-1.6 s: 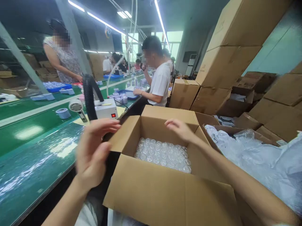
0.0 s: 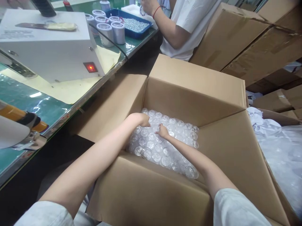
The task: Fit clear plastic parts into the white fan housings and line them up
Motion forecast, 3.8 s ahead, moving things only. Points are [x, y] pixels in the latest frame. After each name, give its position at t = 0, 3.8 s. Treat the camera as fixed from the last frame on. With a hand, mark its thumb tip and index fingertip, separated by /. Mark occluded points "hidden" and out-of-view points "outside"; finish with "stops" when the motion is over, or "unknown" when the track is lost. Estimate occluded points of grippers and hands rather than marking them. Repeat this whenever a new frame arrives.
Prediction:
thin clear plastic wrapping film: [156, 135] [163, 141]
right hand: [155, 130]/[157, 128] [165, 133]/[164, 135]

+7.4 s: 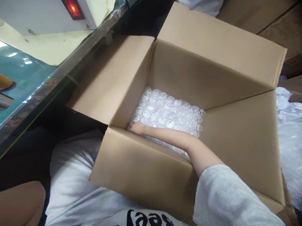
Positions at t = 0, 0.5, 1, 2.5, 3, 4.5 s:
thin clear plastic wrapping film: [153, 121] [147, 127] [151, 124] [153, 116] [153, 121] [152, 113]
right hand: [131, 132]/[129, 130] [140, 121]/[142, 121] [141, 115]/[139, 115] [134, 120]/[135, 117] [140, 108]/[142, 111] [141, 103]/[142, 100]

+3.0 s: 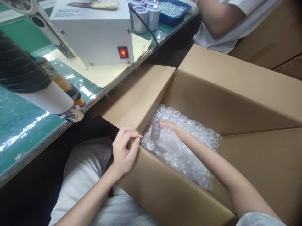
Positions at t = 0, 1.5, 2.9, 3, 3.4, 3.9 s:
thin clear plastic wrapping film: [165, 138] [164, 129] [164, 130] [165, 132] [163, 126] [161, 127]
right hand: [154, 124]/[155, 127] [154, 117]/[155, 115] [154, 119]/[154, 117] [154, 122]/[153, 121] [157, 110]/[159, 109] [158, 108]/[161, 106]

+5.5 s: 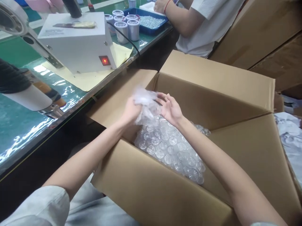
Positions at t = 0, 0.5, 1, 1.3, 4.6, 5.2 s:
thin clear plastic wrapping film: [146, 105] [152, 100] [156, 110] [158, 119] [162, 99] [161, 101]
left hand: [154, 107]/[154, 104] [148, 109]/[150, 110] [147, 120]/[149, 121] [143, 126]/[147, 123] [157, 113]/[158, 111] [157, 112]/[155, 108]

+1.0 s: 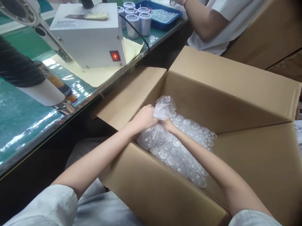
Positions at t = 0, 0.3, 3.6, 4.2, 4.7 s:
thin clear plastic wrapping film: [163, 110] [165, 119] [171, 99] [169, 100] [172, 93]
left hand: [154, 119]/[156, 121] [150, 125]/[154, 123] [165, 113]/[166, 110] [164, 112]/[162, 108] [168, 101]/[167, 100]
right hand: [153, 113]/[153, 114] [172, 106]/[173, 110] unknown

